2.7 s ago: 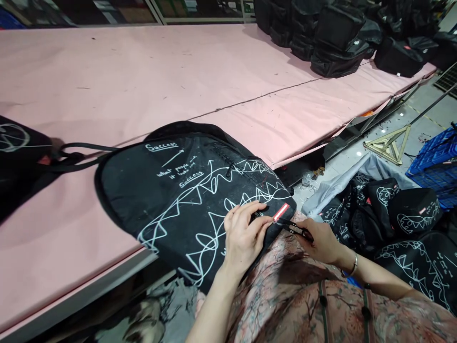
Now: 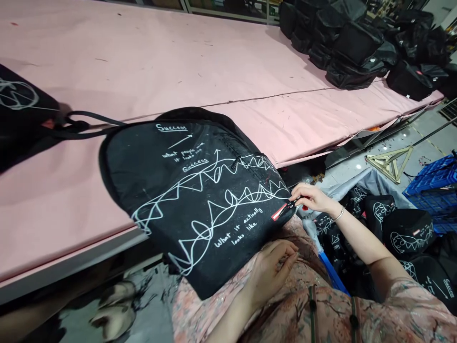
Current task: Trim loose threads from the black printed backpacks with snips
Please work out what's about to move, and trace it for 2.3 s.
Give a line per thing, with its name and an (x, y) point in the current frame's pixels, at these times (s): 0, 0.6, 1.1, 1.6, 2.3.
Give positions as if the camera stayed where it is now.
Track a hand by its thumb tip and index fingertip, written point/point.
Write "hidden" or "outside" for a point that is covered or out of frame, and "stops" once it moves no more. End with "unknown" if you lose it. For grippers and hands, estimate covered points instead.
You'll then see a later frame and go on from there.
red-handled thread snips: (293, 203) (291, 210) (300, 194) (301, 192) (296, 197)
right hand: (295, 204)/(291, 203) (292, 209)/(287, 208) (303, 193)/(301, 193) (300, 193)/(299, 193) (292, 199)/(290, 200)

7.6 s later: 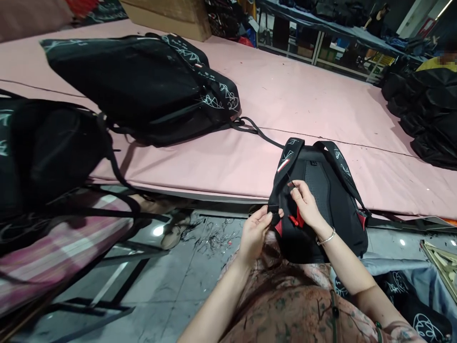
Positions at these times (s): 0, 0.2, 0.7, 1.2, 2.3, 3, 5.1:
black backpack with white print: (318, 202) (316, 202) (315, 202) (315, 201) (314, 201) (314, 201) (323, 215)
red-handled thread snips: (296, 205) (285, 206) (281, 210) (284, 210) (279, 212) (284, 210) (303, 230)
left hand: (274, 215)/(276, 208) (267, 215)/(269, 209) (270, 216)/(271, 209) (268, 216)/(270, 209) (271, 216)/(272, 212) (270, 216)/(272, 209) (251, 225)/(255, 226)
right hand: (294, 194)/(290, 189) (289, 208)/(286, 202) (285, 214)/(280, 209) (289, 211)/(284, 206) (283, 215)/(277, 208) (288, 211)/(283, 207) (297, 223)/(297, 217)

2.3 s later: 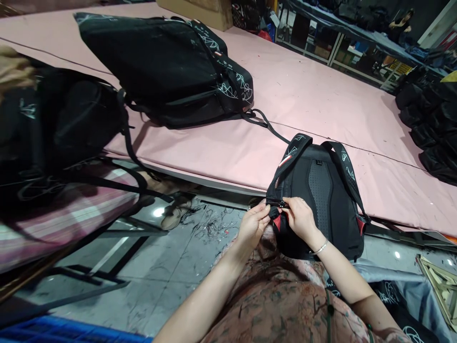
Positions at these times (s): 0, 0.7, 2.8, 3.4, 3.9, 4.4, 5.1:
black backpack with white print: (318, 198) (318, 199) (326, 212) (329, 204) (333, 204) (333, 209) (326, 203)
red-handled thread snips: (282, 205) (287, 203) (303, 226) (295, 216) (299, 215) (315, 210) (298, 215)
left hand: (273, 208)/(274, 204) (272, 208)/(275, 202) (256, 212)/(258, 215) (282, 219)/(283, 223) (286, 221)/(285, 225) unknown
right hand: (286, 208)/(279, 201) (291, 205)/(286, 201) (299, 217)/(299, 212) (293, 220)/(290, 213) (297, 219)/(294, 218) (303, 206)/(304, 211) (303, 217)/(299, 216)

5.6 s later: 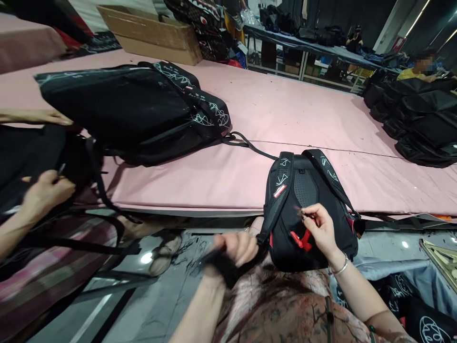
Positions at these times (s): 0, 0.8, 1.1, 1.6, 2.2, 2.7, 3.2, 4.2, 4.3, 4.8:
black backpack with white print: (309, 210) (308, 213) (307, 213) (307, 214) (307, 215) (307, 214) (304, 215) (299, 215) stops
red-handled thread snips: (301, 221) (301, 207) (299, 206) (298, 206) (298, 204) (297, 199) (295, 188) (287, 184) (286, 184) (280, 187)
left hand: (238, 231)/(249, 245) (283, 205)/(283, 196) (282, 205)/(282, 196) (282, 205)/(282, 196) (283, 206)/(283, 196) (281, 206)/(282, 197) (273, 210)/(275, 198) stops
right hand: (302, 217)/(300, 215) (295, 198)/(299, 204) (294, 198)/(296, 204) (293, 198)/(296, 204) (294, 197)/(295, 202) (290, 196)/(293, 199) (290, 190)/(292, 189) (283, 189)/(284, 186) (281, 190)/(282, 187) (275, 195)/(278, 192)

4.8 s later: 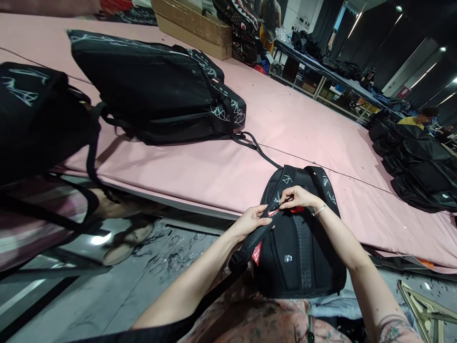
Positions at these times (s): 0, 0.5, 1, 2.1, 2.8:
right hand: (280, 210)/(282, 206) (281, 211)/(283, 208) (282, 213)/(284, 209) (287, 201)/(287, 198) (284, 208)/(282, 204)

